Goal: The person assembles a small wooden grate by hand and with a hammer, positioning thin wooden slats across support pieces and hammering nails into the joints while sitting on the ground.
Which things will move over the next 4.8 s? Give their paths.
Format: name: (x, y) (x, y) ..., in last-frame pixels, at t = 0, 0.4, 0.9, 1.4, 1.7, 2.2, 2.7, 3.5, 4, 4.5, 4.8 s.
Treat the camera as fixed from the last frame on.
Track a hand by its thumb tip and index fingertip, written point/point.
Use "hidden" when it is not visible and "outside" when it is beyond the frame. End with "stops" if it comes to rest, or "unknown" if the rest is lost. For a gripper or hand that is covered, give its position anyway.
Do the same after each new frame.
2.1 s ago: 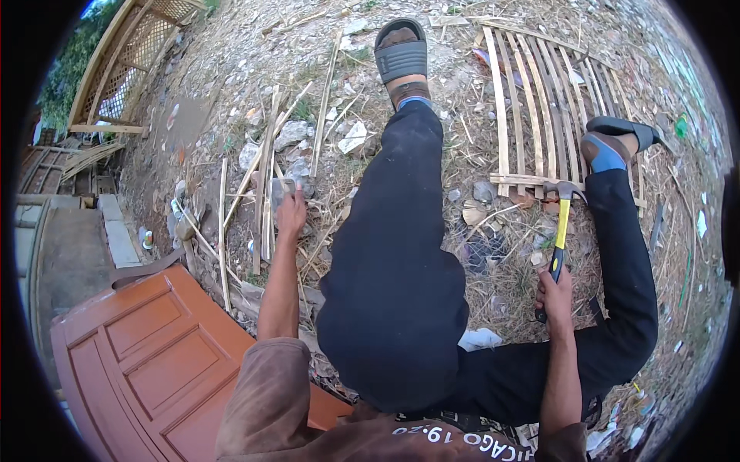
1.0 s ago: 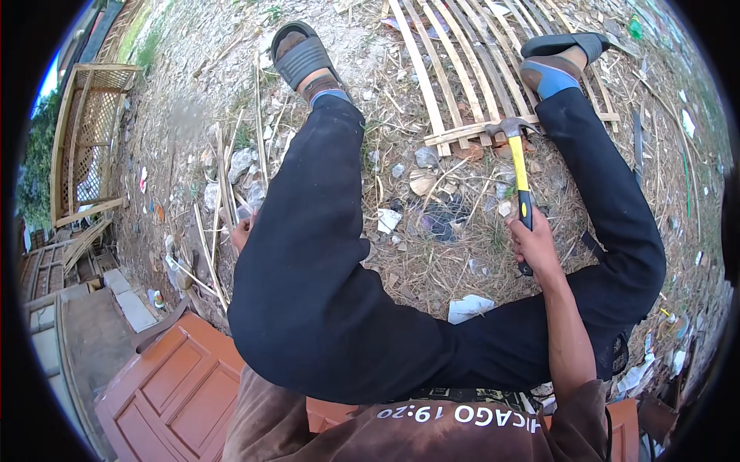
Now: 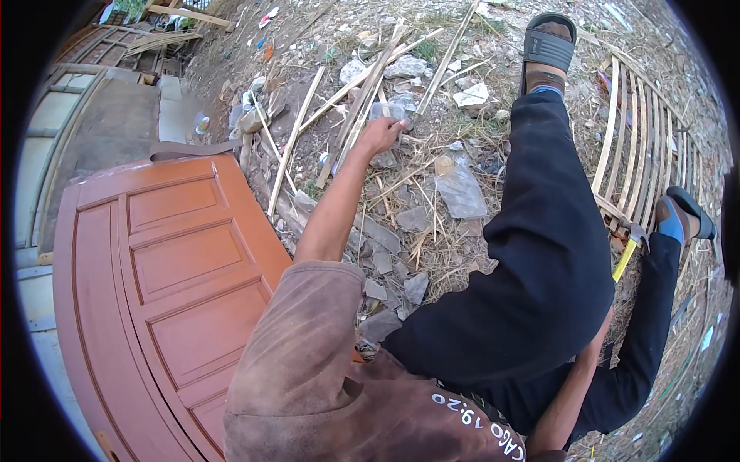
claw hammer with yellow and black handle: (621, 267) (622, 268) (619, 273) (616, 278) (615, 279) (613, 280) (648, 282) (613, 391) (643, 293) (637, 282) (630, 286)
small metal nail: hidden hidden hidden hidden hidden hidden hidden (596, 223) (622, 217) stops
left hand: (406, 123)/(399, 126) (411, 134)/(403, 125) (397, 146)/(395, 129) (393, 137)/(393, 125) (388, 136)/(388, 125) (376, 102)/(375, 89) (624, 79)/(632, 63) (587, 223)/(593, 221) (624, 213)/(622, 208) stops
right hand: (597, 291)/(598, 296) (598, 293)/(598, 296) (595, 292)/(597, 296) (595, 292)/(597, 295) (594, 293)/(597, 297) (589, 293)/(592, 298) (626, 299)/(626, 304) (586, 415)/(587, 408) (622, 303)/(619, 305) (620, 299)/(616, 304) (612, 301)/(608, 306)

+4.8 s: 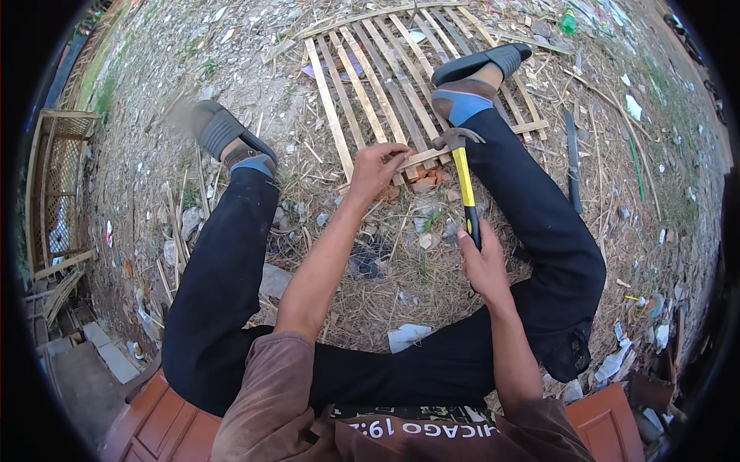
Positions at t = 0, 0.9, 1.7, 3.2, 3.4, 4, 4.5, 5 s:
claw hammer with yellow and black handle: (468, 200) (455, 204) (448, 205) (447, 199) (460, 189) (448, 201) (459, 185) (472, 177)
left hand: (405, 156)/(406, 148) (405, 156)/(405, 148) (408, 160)/(402, 140) (410, 159)/(397, 133) (407, 160)/(394, 133) (378, 154)/(376, 140) (375, 156)/(377, 136) (373, 156)/(371, 137)
right hand: (461, 233)/(465, 237) (454, 237)/(459, 233) (449, 236)/(455, 233) (447, 230)/(455, 230) (446, 224)/(455, 225) (446, 230)/(452, 231) (452, 218)/(459, 220) (462, 210)/(468, 215)

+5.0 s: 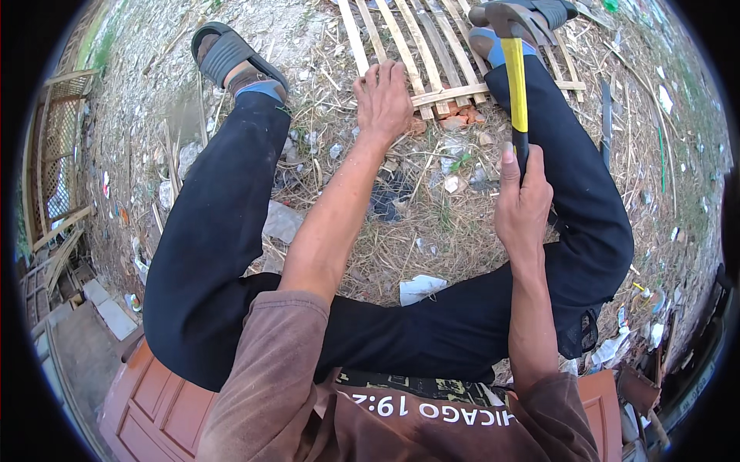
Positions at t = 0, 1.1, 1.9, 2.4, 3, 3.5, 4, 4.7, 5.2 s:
claw hammer with yellow and black handle: (519, 120) (527, 125) (501, 129) (527, 114) (476, 146) (511, 123) (526, 145) (533, 211) (529, 214)
wooden slat grate: (441, 31) (441, 31) (441, 31) (441, 31) (441, 31) (441, 31) (441, 31) (430, 16) (438, 10)
left hand: (400, 87)/(400, 67) (422, 82)/(407, 86) (420, 77)/(406, 87) (415, 76)/(404, 87) (421, 76)/(409, 88) (418, 76)/(406, 87) (418, 75)/(408, 89) (387, 70)/(373, 71) (391, 62)/(387, 57)
right hand: (505, 154)/(509, 160) (504, 156)/(506, 162) (491, 159)/(496, 166) (496, 153)/(500, 160) (484, 167)/(491, 174) (494, 158)/(501, 165) (489, 161)/(496, 167) (512, 235)/(508, 241) (508, 238)/(508, 244)

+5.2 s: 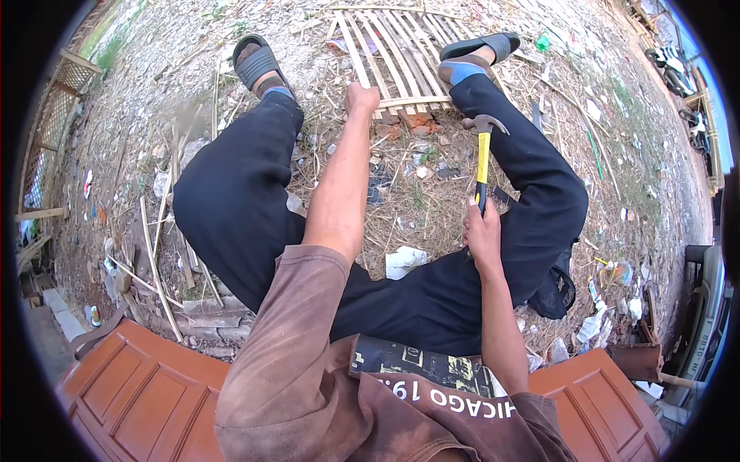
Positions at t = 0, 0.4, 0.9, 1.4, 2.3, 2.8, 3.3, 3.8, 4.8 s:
claw hammer with yellow and black handle: (482, 179) (477, 177) (483, 178) (473, 175) (448, 121) (447, 125) (462, 131) (458, 134) (464, 135)
left hand: (372, 91)/(368, 89) (367, 106)/(355, 107) (341, 2)/outside (193, 117)/(189, 108) (205, 219)/(204, 212) (200, 220)/(197, 212) (197, 221)/(193, 215) (193, 219)/(188, 215) (401, 93)/(400, 90)
right hand: (469, 200)/(471, 208) (463, 196)/(467, 203) (468, 195)/(472, 200) (458, 195)/(462, 200) (448, 142)/(451, 147) (444, 149)/(448, 151) (455, 152)/(458, 156) stops

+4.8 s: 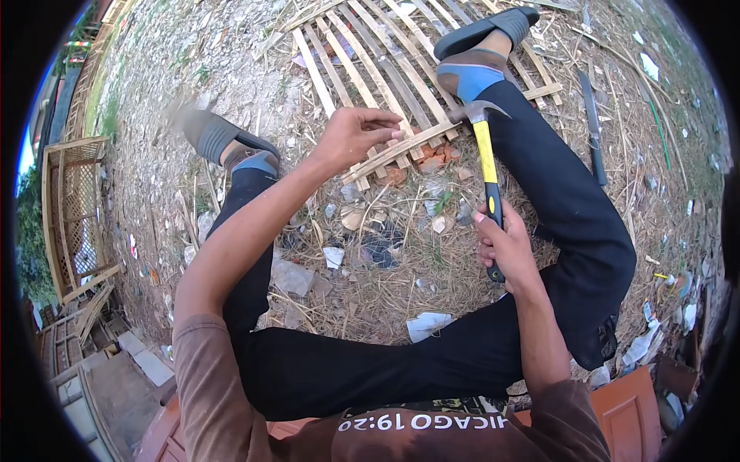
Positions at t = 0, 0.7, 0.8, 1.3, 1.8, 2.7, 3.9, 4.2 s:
small metal nail: (401, 127) (436, 124) (436, 124) (441, 124) stops
left hand: (393, 127)/(394, 118) (433, 126)/(429, 120) (433, 127)/(431, 120) (436, 131)/(436, 123) (434, 128)/(431, 121) (440, 129)/(433, 125) stops
right hand: (475, 215)/(480, 214) (474, 214)/(481, 212) (475, 215)/(481, 213) (476, 216)/(485, 211) (479, 216)/(490, 214) (483, 200)/(490, 196) stops

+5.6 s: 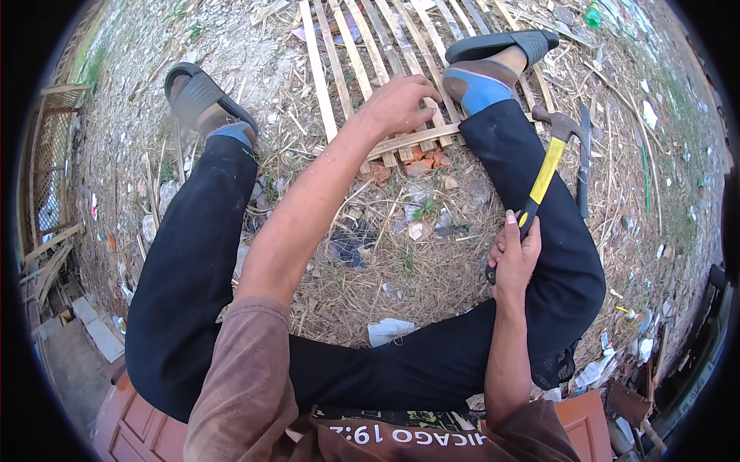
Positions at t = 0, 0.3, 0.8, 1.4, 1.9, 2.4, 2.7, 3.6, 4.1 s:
claw hammer with yellow and black handle: (538, 194) (536, 195) (532, 198) (522, 195) (511, 195) (510, 194) (506, 195) (467, 188) (480, 181)
small metal nail: hidden hidden hidden (431, 107) (423, 127) (424, 125) (433, 128) stops
left hand: (428, 107)/(433, 98) (441, 120)/(439, 106) (442, 125)/(441, 118) (433, 114)/(422, 113) (423, 126)/(414, 125) (425, 127)/(415, 125) (431, 133)/(424, 126) stops
right hand: (511, 212)/(512, 219) (509, 213)/(510, 221) (505, 215)/(509, 223) (495, 215)/(499, 224) (484, 217)/(489, 225) (483, 217)/(488, 224) (481, 218)/(485, 226) (463, 218)/(470, 218) (466, 211)/(474, 213)

